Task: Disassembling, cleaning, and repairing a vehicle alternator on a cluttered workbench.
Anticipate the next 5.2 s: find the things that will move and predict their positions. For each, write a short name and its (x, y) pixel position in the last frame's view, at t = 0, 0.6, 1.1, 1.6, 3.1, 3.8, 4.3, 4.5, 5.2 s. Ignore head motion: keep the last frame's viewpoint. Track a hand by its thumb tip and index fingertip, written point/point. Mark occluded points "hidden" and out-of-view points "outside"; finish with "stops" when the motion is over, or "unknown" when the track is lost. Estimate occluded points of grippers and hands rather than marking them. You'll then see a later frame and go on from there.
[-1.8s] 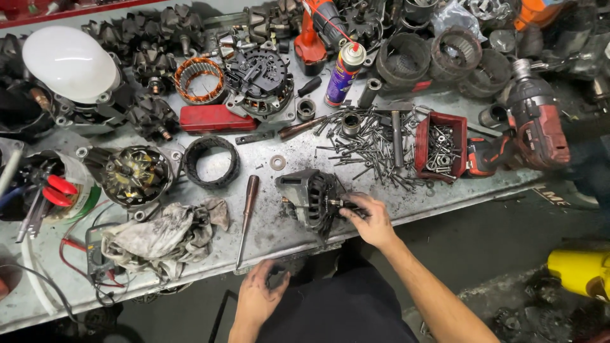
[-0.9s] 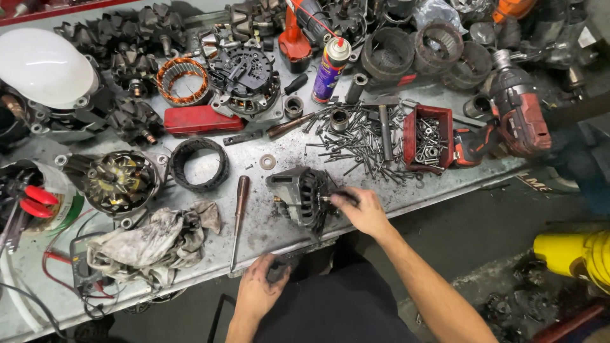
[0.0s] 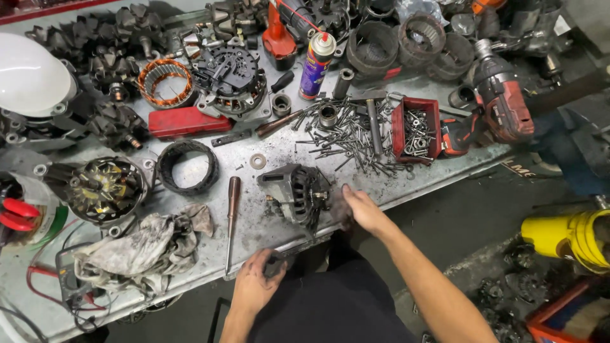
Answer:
grey alternator housing with rotor: (295, 195) (295, 195) (294, 194) (292, 196) (289, 192) (318, 185) (325, 192) (323, 199) (311, 206)
large square-headed club hammer: hidden hidden hidden hidden (586, 87) (573, 107) (572, 239) (515, 286) (390, 255)
left hand: (284, 268)/(273, 254) (280, 242)/(264, 222) (302, 196)/(268, 197) (304, 191)/(273, 203) (283, 187)/(252, 174) (331, 195)/(294, 179) (335, 199)/(314, 164) (338, 199)/(314, 167) (324, 197)/(295, 187)
right hand: (345, 186)/(333, 213) (330, 202)/(332, 185) (321, 198)/(329, 194) (318, 206)/(321, 193) (561, 127)/(590, 99) (553, 121)/(550, 116) (553, 301)/(562, 295) (518, 316)/(507, 316) (390, 284)/(382, 267)

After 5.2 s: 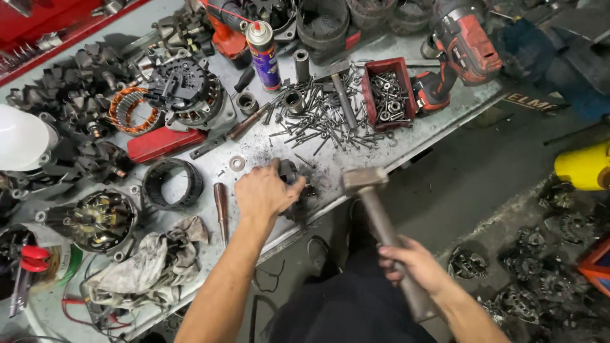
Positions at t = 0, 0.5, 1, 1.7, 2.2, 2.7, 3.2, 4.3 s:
grey alternator housing with rotor: (292, 188) (283, 193) (278, 189) (267, 195) (268, 190) (263, 187) (248, 187) (241, 192)
large square-headed club hammer: (381, 221) (359, 228) (368, 191) (341, 209) (371, 179) (408, 158) (366, 179) (310, 193)
left hand: (300, 176)/(273, 173) (291, 173)/(262, 169) (277, 176)/(259, 168) (264, 181)/(247, 179) (263, 179)/(246, 172) (252, 175)/(234, 171) (241, 177)/(221, 177) (237, 176)/(218, 175)
right hand: (384, 249)/(380, 235) (369, 252)/(368, 246) (363, 227)/(362, 216) (356, 240)/(352, 224) (359, 225)/(364, 212) (392, 201)/(397, 190) (376, 216)/(374, 203) (326, 231)/(324, 220)

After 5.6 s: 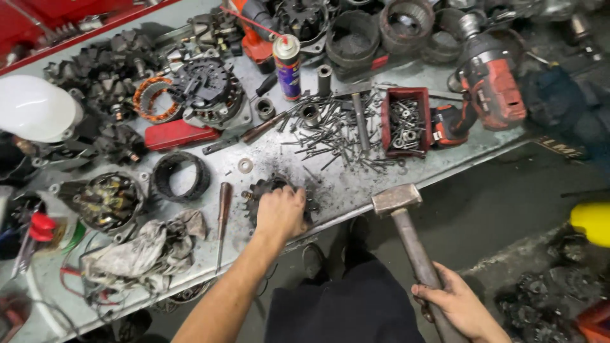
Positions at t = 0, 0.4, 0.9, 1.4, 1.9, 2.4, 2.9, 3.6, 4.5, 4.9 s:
grey alternator housing with rotor: (274, 200) (281, 198) (277, 206) (278, 213) (282, 212) (276, 209) (283, 225) (292, 219) (297, 254) (296, 256)
large square-headed club hammer: (413, 242) (463, 246) (529, 192) (500, 190) (494, 176) (483, 172) stops
left hand: (305, 221)/(292, 197) (316, 222)/(296, 182) (246, 210)/(234, 201) (264, 203)/(248, 199) (260, 199)/(254, 195) (256, 206)/(252, 187) (272, 220)/(272, 194) (270, 207)/(275, 189) (262, 250)/(269, 225) (261, 257)/(267, 233)
right hand: (418, 290)/(414, 269) (467, 312)/(466, 290) (518, 217)/(516, 210) (494, 202)/(493, 201) (475, 200)/(490, 206) (401, 210)/(427, 187) (317, 253)/(331, 231) (324, 248)/(319, 242) (326, 256)/(319, 236) (326, 242)/(318, 248)

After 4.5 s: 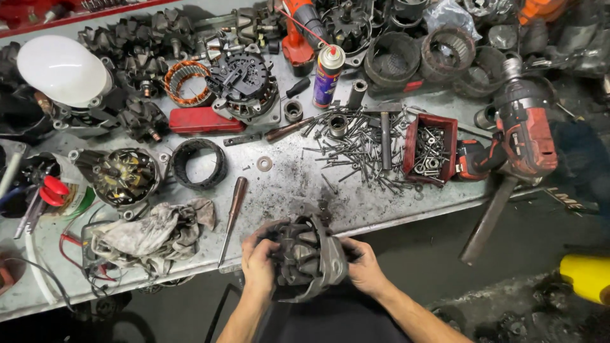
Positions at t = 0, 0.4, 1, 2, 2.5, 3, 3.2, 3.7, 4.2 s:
grey alternator housing with rotor: (305, 257) (303, 259) (302, 261) (290, 264) (288, 264) (278, 250) (271, 246) (264, 247) (276, 257)
small cross-peen hammer: (385, 131) (385, 131) (385, 131) (385, 131) (385, 131) (385, 131) (386, 124) (397, 136) (374, 246)
left hand: (272, 249)/(281, 224) (269, 255)/(277, 231) (268, 257)/(278, 233) (259, 256)/(266, 256) (257, 256)/(265, 249) (256, 243)/(257, 221) (253, 240)/(255, 219) (247, 242)/(253, 219) (267, 259)/(271, 229)
right hand: (332, 264)/(327, 243) (335, 250)/(324, 255) (333, 235)/(335, 256) (320, 259)/(326, 248) (318, 270)/(316, 243) (364, 177)/(374, 165) (386, 154)/(393, 146) (399, 155)/(410, 161) (381, 263)/(385, 264)

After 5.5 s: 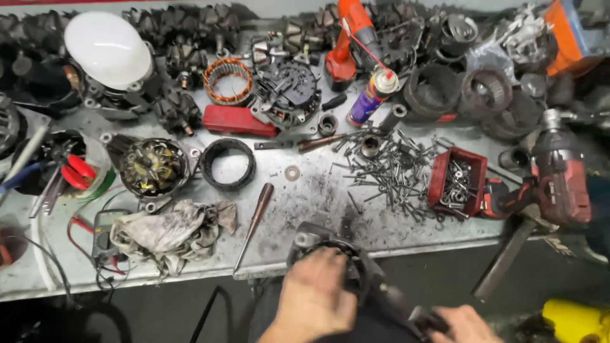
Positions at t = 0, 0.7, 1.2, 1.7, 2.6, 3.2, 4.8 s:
grey alternator housing with rotor: (338, 267) (329, 230) (341, 238) (339, 235) (342, 235) (344, 237) (335, 241)
small cross-peen hammer: (412, 314) (408, 280) (401, 303) (437, 318) hidden hidden (394, 293)
left hand: (350, 290)/(346, 253) (346, 259)/(345, 227) (344, 259)/(344, 225) (343, 258)/(346, 226) (343, 254)/(345, 224) stops
right hand: (439, 331)/(445, 317) (430, 320)/(433, 314) (431, 322)/(430, 308) (444, 321)/(432, 312) (434, 321)/(422, 308) (445, 323)/(437, 307) (426, 316)/(423, 306)

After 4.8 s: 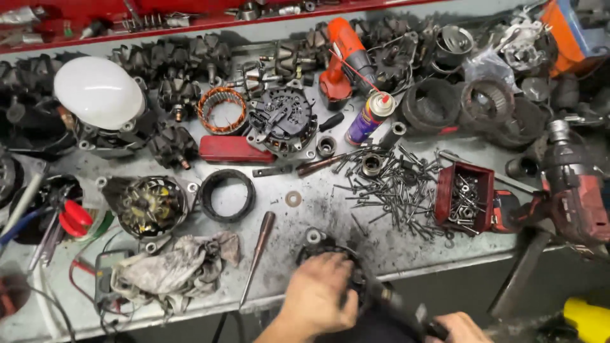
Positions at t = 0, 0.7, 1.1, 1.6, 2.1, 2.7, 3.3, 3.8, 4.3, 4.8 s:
grey alternator housing with rotor: (340, 272) (347, 272) (340, 254) (309, 223) (320, 234) (317, 247) (319, 229) (326, 225) (327, 219) (333, 221)
small cross-peen hammer: (408, 312) (494, 308) (516, 276) (427, 245) (365, 229) (377, 202) (401, 180) (400, 188) (388, 180) (429, 200)
left hand: (347, 282)/(348, 256) (352, 282)/(351, 255) (317, 230)/(324, 215) (271, 214)/(279, 214) (281, 229)/(288, 222) (281, 238)/(284, 238) (282, 221)/(287, 213) (285, 215)/(293, 208) (286, 209)/(294, 202) (291, 207)/(301, 203)
right hand: (445, 332)/(440, 321) (465, 322)/(460, 314) (472, 298)/(480, 285) (430, 269)/(431, 270) (357, 266)/(377, 244) (362, 236)/(367, 232) (373, 216)/(388, 225) (379, 227)/(379, 216) (382, 222)/(382, 218) (393, 221)/(395, 212)

